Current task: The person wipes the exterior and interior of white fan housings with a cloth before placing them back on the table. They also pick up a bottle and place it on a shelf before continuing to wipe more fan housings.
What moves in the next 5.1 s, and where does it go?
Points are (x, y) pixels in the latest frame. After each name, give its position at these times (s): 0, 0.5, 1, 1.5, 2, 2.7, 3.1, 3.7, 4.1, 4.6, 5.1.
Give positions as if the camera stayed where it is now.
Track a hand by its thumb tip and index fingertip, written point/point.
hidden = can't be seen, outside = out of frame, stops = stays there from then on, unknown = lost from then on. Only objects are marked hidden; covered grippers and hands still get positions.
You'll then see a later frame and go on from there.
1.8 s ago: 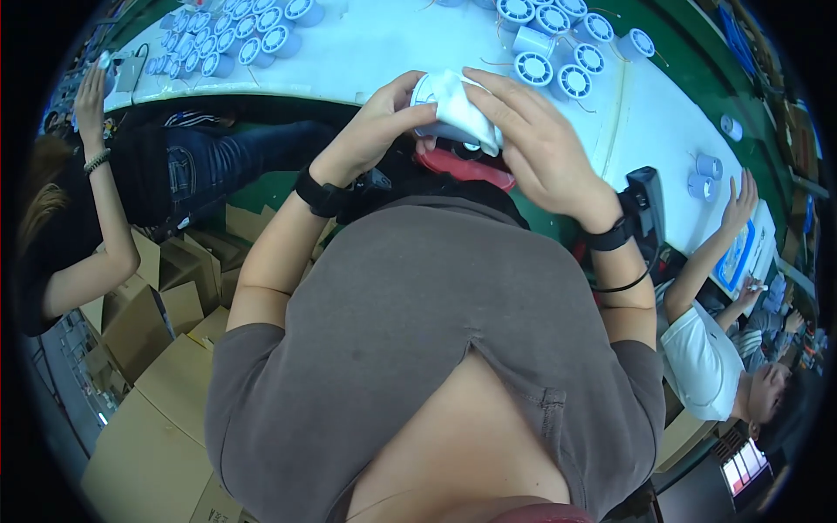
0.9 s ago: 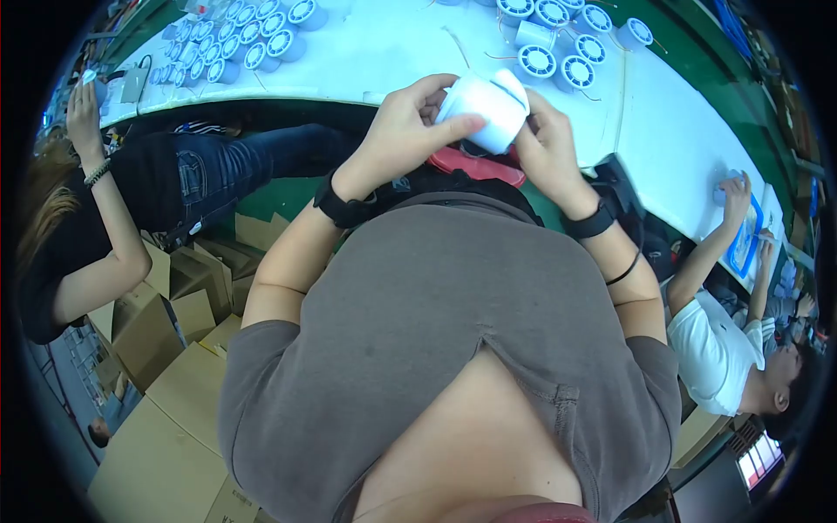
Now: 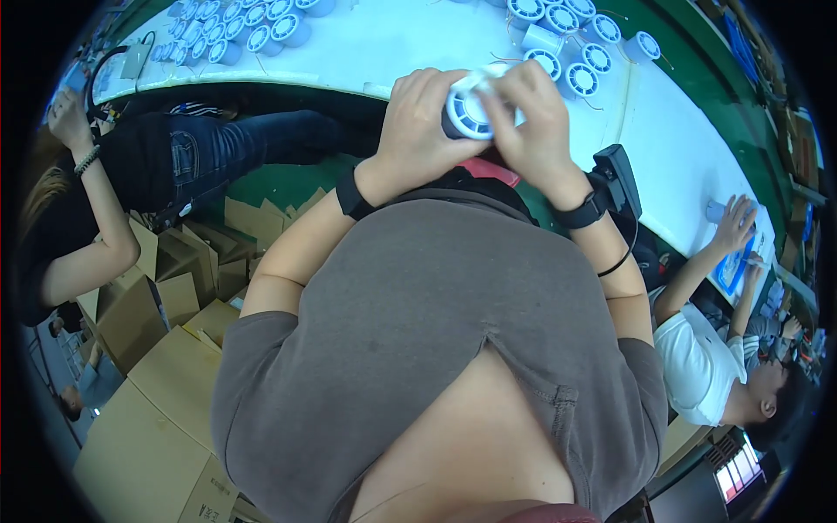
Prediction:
white wiping cloth: (492, 78) (457, 109) (489, 57) (478, 29) (498, 45) (573, 118) (480, 177) (388, 126) (392, 135) (449, 149) (470, 133)
white fan housing: (471, 110) (448, 102) outside outside hidden hidden hidden hidden hidden hidden hidden
left hand: (481, 130)/(470, 80) (463, 133)/(455, 82) outside outside outside (305, 68)/(299, 48) (422, 178)/(420, 165) (383, 128)/(387, 129) (390, 129)/(391, 127) (445, 135)/(446, 127) (465, 136)/(471, 102)
right hand: (494, 92)/(497, 84) (476, 105)/(481, 101) (495, 46)/(491, 42) (489, 14)/(484, 15) (511, 20)/(498, 18) (589, 115)/(572, 97) (487, 157)/(478, 155) (399, 128)/(401, 115) (421, 132)/(413, 112) (469, 139)/(461, 114) (476, 138)/(477, 133)

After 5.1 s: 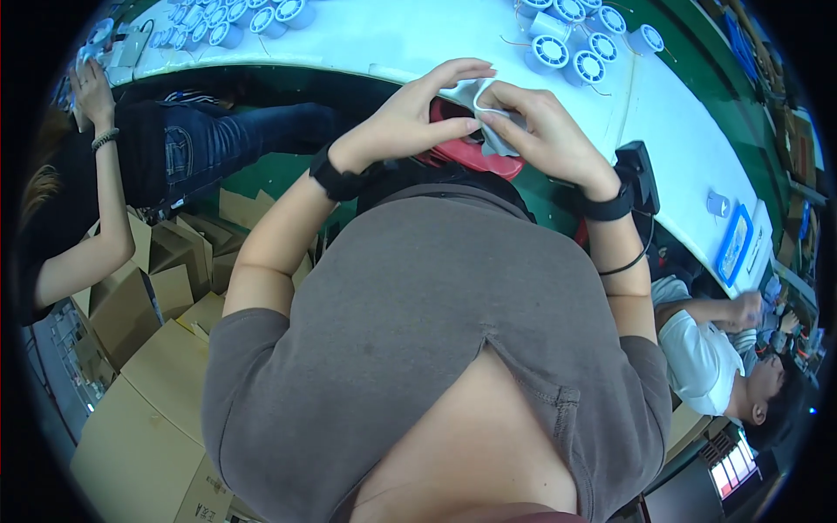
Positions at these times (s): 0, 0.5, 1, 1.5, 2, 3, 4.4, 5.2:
white wiping cloth: (481, 110) (515, 131) (504, 137) (431, 100) (321, 95) (265, 78) (286, 42) (278, 38)
left hand: (477, 112)/(482, 80) (510, 134)/(508, 136) (494, 142)/(489, 138) (422, 76)/(447, 79) (316, 90)/(328, 92) (261, 80)/(267, 80) (287, 40)/(290, 38) (279, 37)/(280, 36)
right hand: (488, 114)/(488, 110) (530, 117)/(525, 109) (527, 126)/(526, 119) (446, 121)/(441, 106) outside unknown

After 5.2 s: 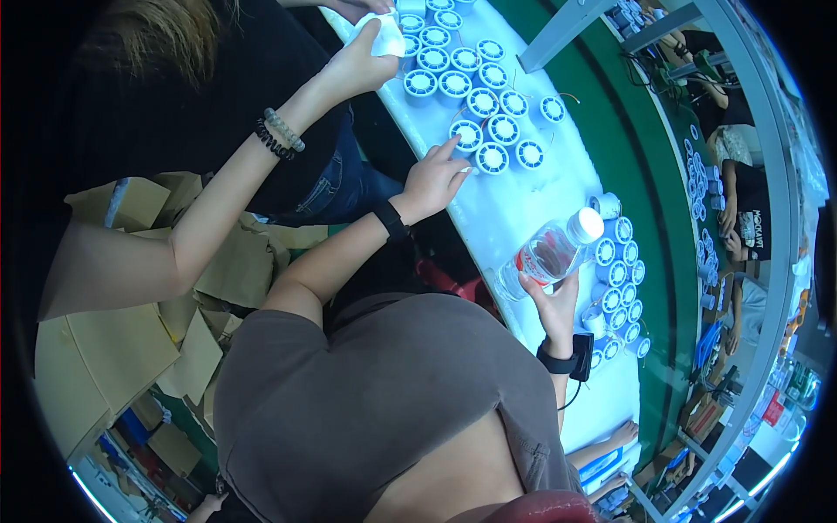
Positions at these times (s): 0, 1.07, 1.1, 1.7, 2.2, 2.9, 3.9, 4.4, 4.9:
white wiping cloth: (463, 170) (515, 258) (517, 262) (525, 292) (510, 247) (517, 232) (566, 380) (579, 346) (574, 294)
clear bottle with red label: (549, 254) (530, 314) (531, 317) (543, 348) (612, 271) (599, 132) stops
white fan housing: (604, 252) (604, 252) (604, 252) (604, 252) (604, 252) (604, 252) (587, 262) (563, 265) (560, 265)
left hand: (466, 174)/(465, 168) (526, 250)/(520, 256) (527, 255)/(519, 261) (539, 276)/(534, 289) (510, 221)/(521, 232) (520, 210)/(526, 222) (589, 272)/(580, 244) (563, 256)/(567, 213) (516, 177)/(524, 131)
right hand: (522, 276)/(553, 241) (524, 343)/(553, 321) (524, 346)/(553, 326) (538, 373)/(561, 357) (579, 289)/(609, 262) (574, 213)/(574, 199) (578, 388)/(576, 384) (597, 353)/(594, 351) (593, 303)/(588, 307)

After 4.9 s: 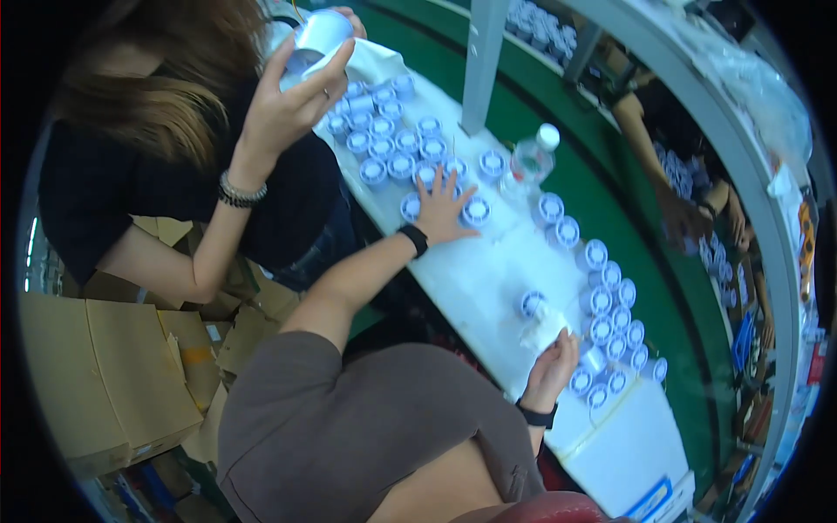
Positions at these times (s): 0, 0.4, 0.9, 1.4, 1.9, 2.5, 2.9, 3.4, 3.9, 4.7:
white wiping cloth: (544, 328) (539, 343) (553, 375) (549, 323) (557, 324) (587, 316) (583, 303) (587, 317) (586, 337) (594, 330)
white fan housing: (492, 165) (492, 165) (492, 165) (492, 165) (492, 165) (492, 165) (492, 165) (492, 165) (487, 177) (451, 103)
bunch of white fan housings: (454, 207) (459, 209) (464, 213) (470, 212) (467, 176) (448, 57) (430, 37) stops
left hand: (476, 234)/(473, 190) (474, 235)/(471, 202) (474, 231)/(470, 197) (475, 234)/(475, 201) (464, 175)/(438, 150) (463, 63)/(465, 58) (475, 75)/(476, 60) (493, 184)/(508, 159) (478, 188)/(496, 173) (457, 123)/(461, 94)
right hand: (566, 332)/(562, 338) (562, 347)/(557, 354) (570, 377)/(567, 374) (570, 324)/(564, 321) (578, 325)/(571, 322) (610, 319)/(605, 319) (610, 309)/(606, 303) (614, 326)/(612, 314) (611, 349)/(610, 338) (619, 339)/(615, 330)

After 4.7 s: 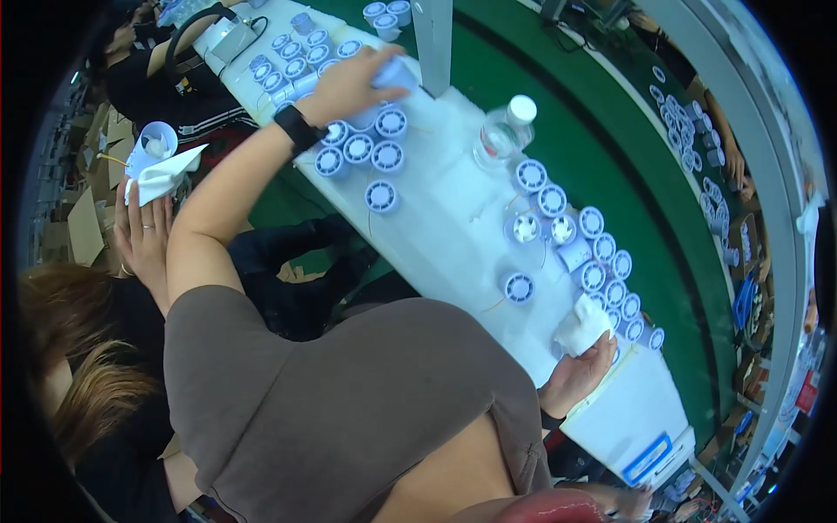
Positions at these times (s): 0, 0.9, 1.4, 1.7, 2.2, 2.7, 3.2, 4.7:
white wiping cloth: (582, 326) (575, 298) (580, 330) (576, 320) (577, 304) (568, 322) (563, 303) (568, 317)
white fan housing: (394, 76) (402, 40) (404, 42) (404, 42) (404, 42) (404, 42) (404, 42) hidden
bunch of white fan housings: (377, 119) (377, 119) (387, 116) (388, 116) (373, 61) (452, 36) (431, 47) hidden
left hand: (404, 99)/(405, 62) (406, 49)/(403, 23) (399, 141)/(400, 111) (401, 144)/(398, 118) (382, 82)/(372, 55) (439, 52)/(445, 27) (407, 47)/(396, 35) (387, 173)/(395, 149)
right hand: (609, 337)/(605, 326) (601, 312)/(602, 299) (606, 346)/(604, 331) (603, 336)/(601, 325) (603, 316)/(601, 305) (592, 333)/(589, 326) (590, 312)/(586, 303) (598, 329)/(596, 315)

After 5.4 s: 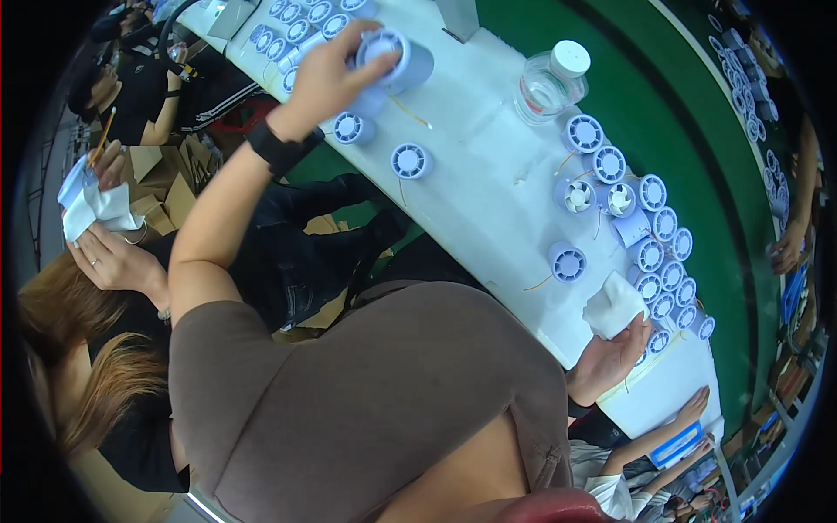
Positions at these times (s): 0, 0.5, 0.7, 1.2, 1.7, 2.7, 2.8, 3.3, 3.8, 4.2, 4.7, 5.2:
white wiping cloth: (615, 306) (606, 325) (602, 335) (602, 330) (592, 356) (593, 319) (591, 329) (474, 330) (508, 373) (599, 352) (596, 322) (595, 310)
bunch of white fan housings: (387, 68) (520, 14) (502, 10) outside outside stops
white fan housing: (411, 161) (411, 161) (411, 161) (411, 161) (454, 92) outside stops
white fan housing: hidden hidden hidden hidden hidden (378, 72) (379, 75) (462, 305) (498, 318) (359, 25) outside outside
left hand: (393, 63)/(379, 31) (533, 2)/outside outside (428, 174)/(421, 130) (461, 99)/(450, 70) (397, 80)/(381, 51) (395, 82)/(378, 57) (449, 314)/(462, 258) (476, 324)/(483, 270) (371, 10)/(334, 6) outside outside
right hand: (641, 323)/(642, 307) (628, 346)/(628, 333) (621, 353)/(622, 340) (627, 349)/(630, 335) (618, 370)/(616, 357) (620, 336)/(620, 320) (618, 344)/(619, 327) (488, 351)/(478, 346) (547, 364)/(505, 351) (620, 368)/(613, 339) (621, 336)/(613, 310) (622, 321)/(613, 298)

